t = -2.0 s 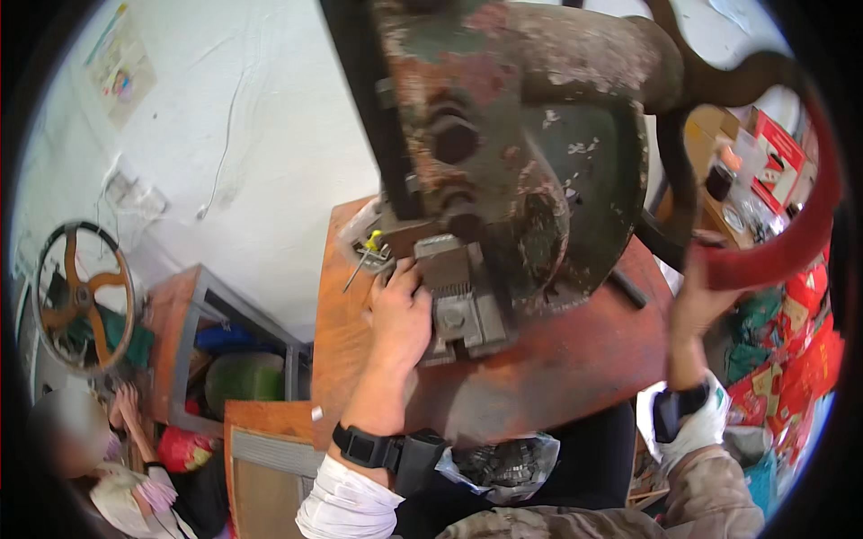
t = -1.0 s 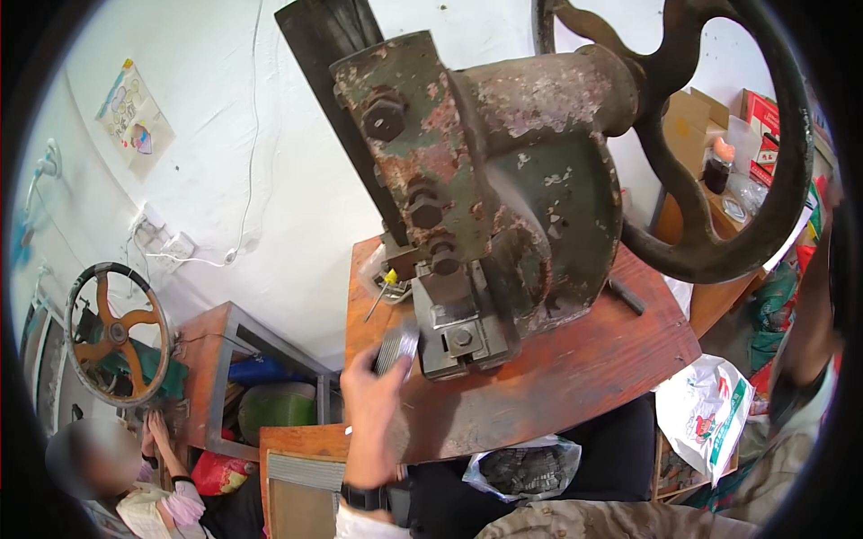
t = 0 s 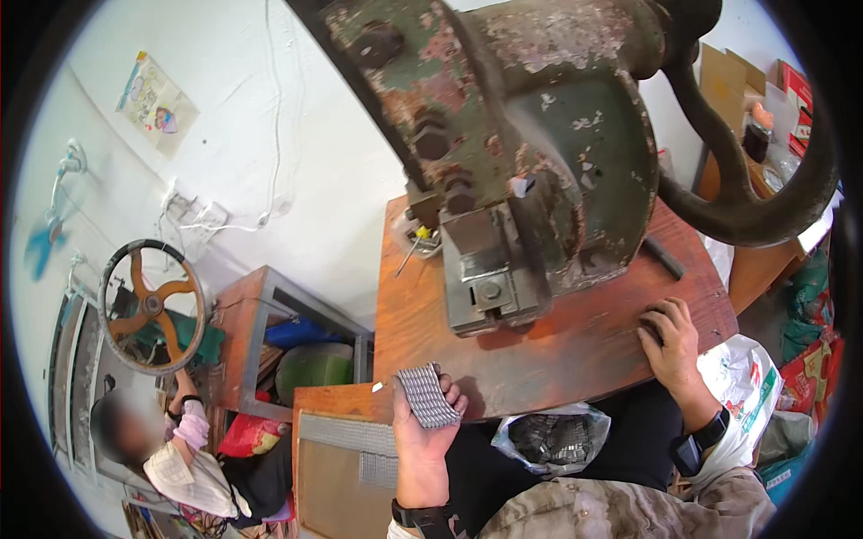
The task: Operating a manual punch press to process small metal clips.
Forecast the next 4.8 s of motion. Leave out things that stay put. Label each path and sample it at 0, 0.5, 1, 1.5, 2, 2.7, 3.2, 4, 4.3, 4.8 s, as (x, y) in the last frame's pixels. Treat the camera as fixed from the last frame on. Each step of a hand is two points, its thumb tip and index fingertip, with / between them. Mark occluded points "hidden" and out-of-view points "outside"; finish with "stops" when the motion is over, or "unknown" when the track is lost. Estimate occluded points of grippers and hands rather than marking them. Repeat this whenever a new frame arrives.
stack of small metal clips: (427, 396) (480, 455) hidden hidden hidden hidden hidden hidden hidden hidden
stack of small metal clips: hidden hidden (368, 466) (367, 465) (371, 463) (369, 469) (365, 472) (455, 261) (477, 257) (485, 262)
left hand: (395, 377)/(432, 371) (456, 433)/(494, 434) (366, 466)/(351, 463) (378, 469)/(365, 459) (379, 471)/(359, 458) (375, 474)/(360, 468) (372, 479)/(355, 469) (465, 277)/(447, 264) (485, 245)/(461, 237) (460, 262)/(454, 237)
right hand: (645, 332)/(649, 317) (641, 327)/(644, 313) (649, 323)/(649, 313) (658, 316)/(658, 307) (660, 316)/(660, 308) (656, 317)/(657, 309) (655, 315)/(656, 308) (639, 331)/(644, 321) (639, 333)/(644, 321) (497, 284)/(511, 244)

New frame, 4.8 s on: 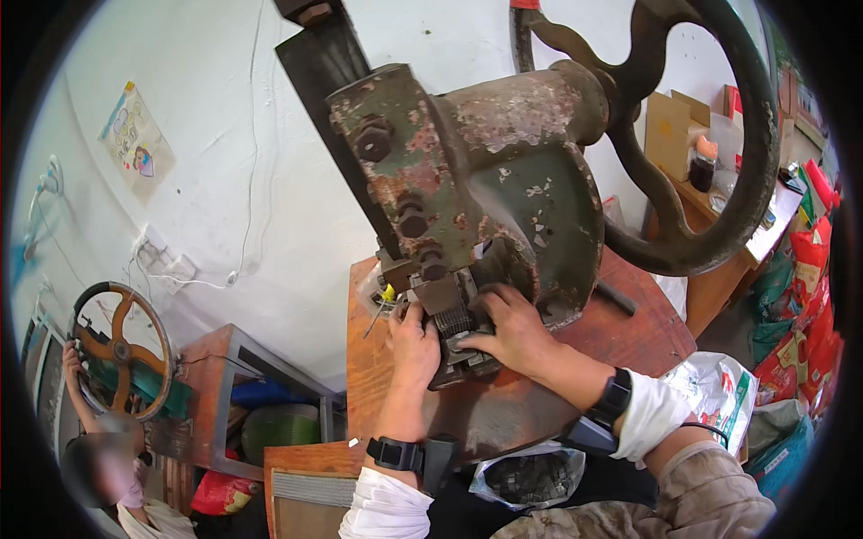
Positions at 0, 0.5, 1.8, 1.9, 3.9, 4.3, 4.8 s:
large spoked press handwheel with red-taped rim: (630, 92) (630, 92) (652, 93) (641, 90) (632, 88) stops
stack of small metal clips: (453, 321) (454, 318) (469, 313) (463, 317) (411, 325) (430, 419) (422, 443)
left hand: (428, 321)/(422, 299) (435, 316)/(426, 292) (448, 319)/(450, 294) (442, 322)/(443, 298) (425, 342)/(403, 333) (437, 439)/(409, 418) (408, 428)/(423, 422)
right hand: (466, 340)/(477, 302) (454, 333)/(472, 279) outside outside (764, 281)/(768, 254) (611, 387)/(608, 373) (596, 379)/(595, 368)

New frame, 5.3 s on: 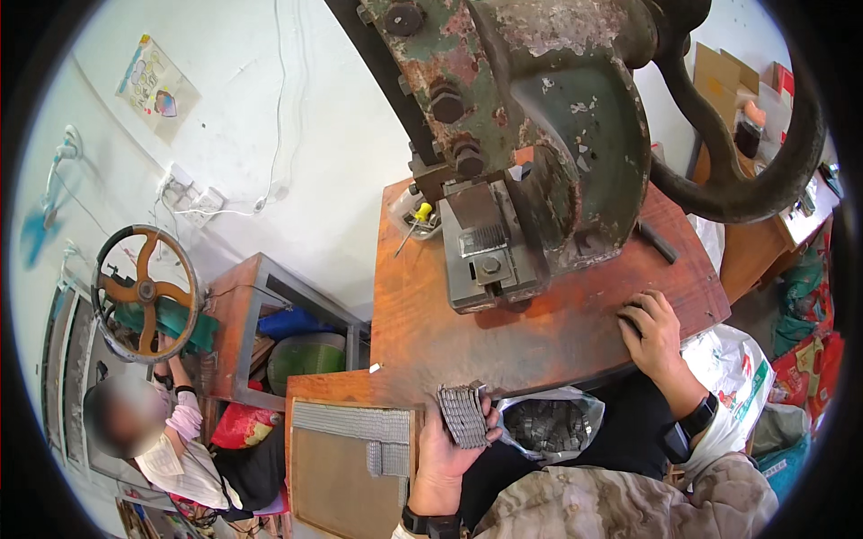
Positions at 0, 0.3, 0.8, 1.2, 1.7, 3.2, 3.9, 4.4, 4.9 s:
stack of small metal clips: (462, 416) (486, 432) hidden hidden hidden hidden hidden hidden hidden
stack of small metal clips: (376, 459) (376, 459) (376, 459) (371, 454) (376, 454) (493, 342) (445, 263) (495, 239) (489, 238)
left hand: (427, 393)/(476, 391) (479, 433)/(503, 414) (375, 454)/(360, 449) (381, 458)/(366, 454) (390, 464)/(373, 451) (500, 368)/(483, 330) (457, 272)/(428, 263) (481, 231)/(469, 218) (458, 240)/(451, 214)

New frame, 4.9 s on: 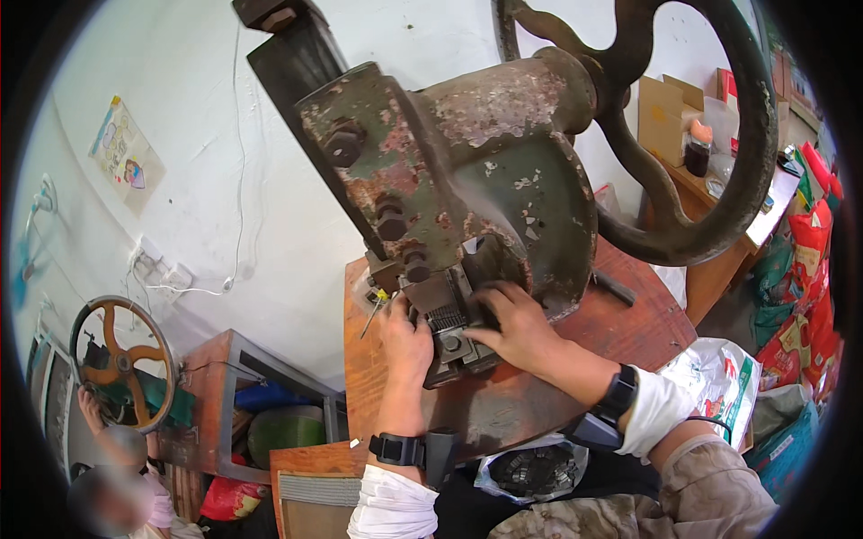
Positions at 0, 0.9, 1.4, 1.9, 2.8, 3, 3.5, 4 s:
large spoked press handwheel with red-taped rim: (615, 78) (615, 78) (656, 79) (642, 72) (582, 75) (564, 56) (618, 101) (618, 101)
stack of small metal clips: (446, 319) (449, 308) (469, 312) (461, 320) hidden hidden hidden (465, 408)
left hand: (420, 316)/(411, 292) (430, 313)/(426, 290) (436, 324)/(434, 301) (439, 326)/(438, 304) (431, 317)/(414, 292) (420, 310)/(402, 286) (426, 389)/(405, 366) (471, 424)/(441, 399)
right hand: (472, 336)/(478, 299) (497, 316)/(497, 279) (719, 124)/(727, 97) (729, 3)/(712, 17) outside outside (662, 347)/(652, 326) (581, 381)/(579, 371)

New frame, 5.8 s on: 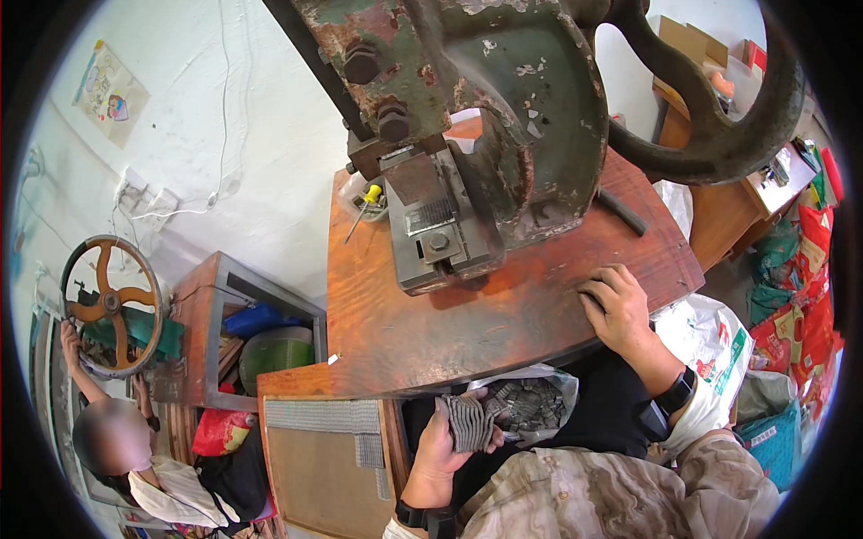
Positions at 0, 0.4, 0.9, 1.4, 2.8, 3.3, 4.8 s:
stack of small metal clips: (367, 450) (367, 450) (368, 452) (370, 450) (437, 224) stops
left hand: (428, 397)/(483, 391) (440, 414)/(429, 405) (375, 453)/(361, 449) (380, 457)/(362, 446) (434, 205)/(416, 198) (409, 227)/(405, 201) (420, 230)/(421, 206)

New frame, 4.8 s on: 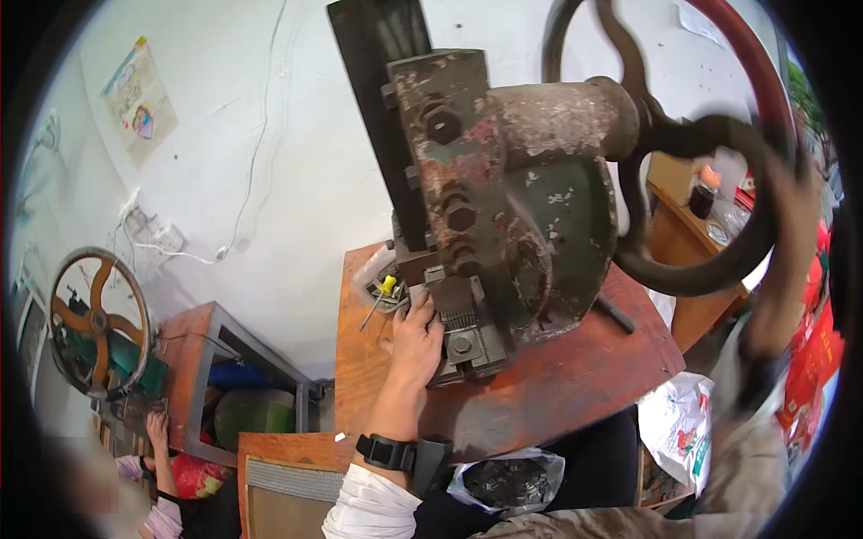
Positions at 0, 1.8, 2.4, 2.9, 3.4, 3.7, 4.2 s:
large spoked press handwheel with red-taped rim: (658, 129) (648, 114) stops
stack of small metal clips: (458, 321) (415, 319) (447, 414) (422, 419) (427, 467) (456, 482) (479, 496)
left hand: (437, 324)/(438, 301) (433, 328)/(411, 313) (448, 433)/(422, 405) (438, 414)/(420, 407) (392, 447)/(436, 447) (420, 463)/(468, 462) (438, 477)/(488, 474)

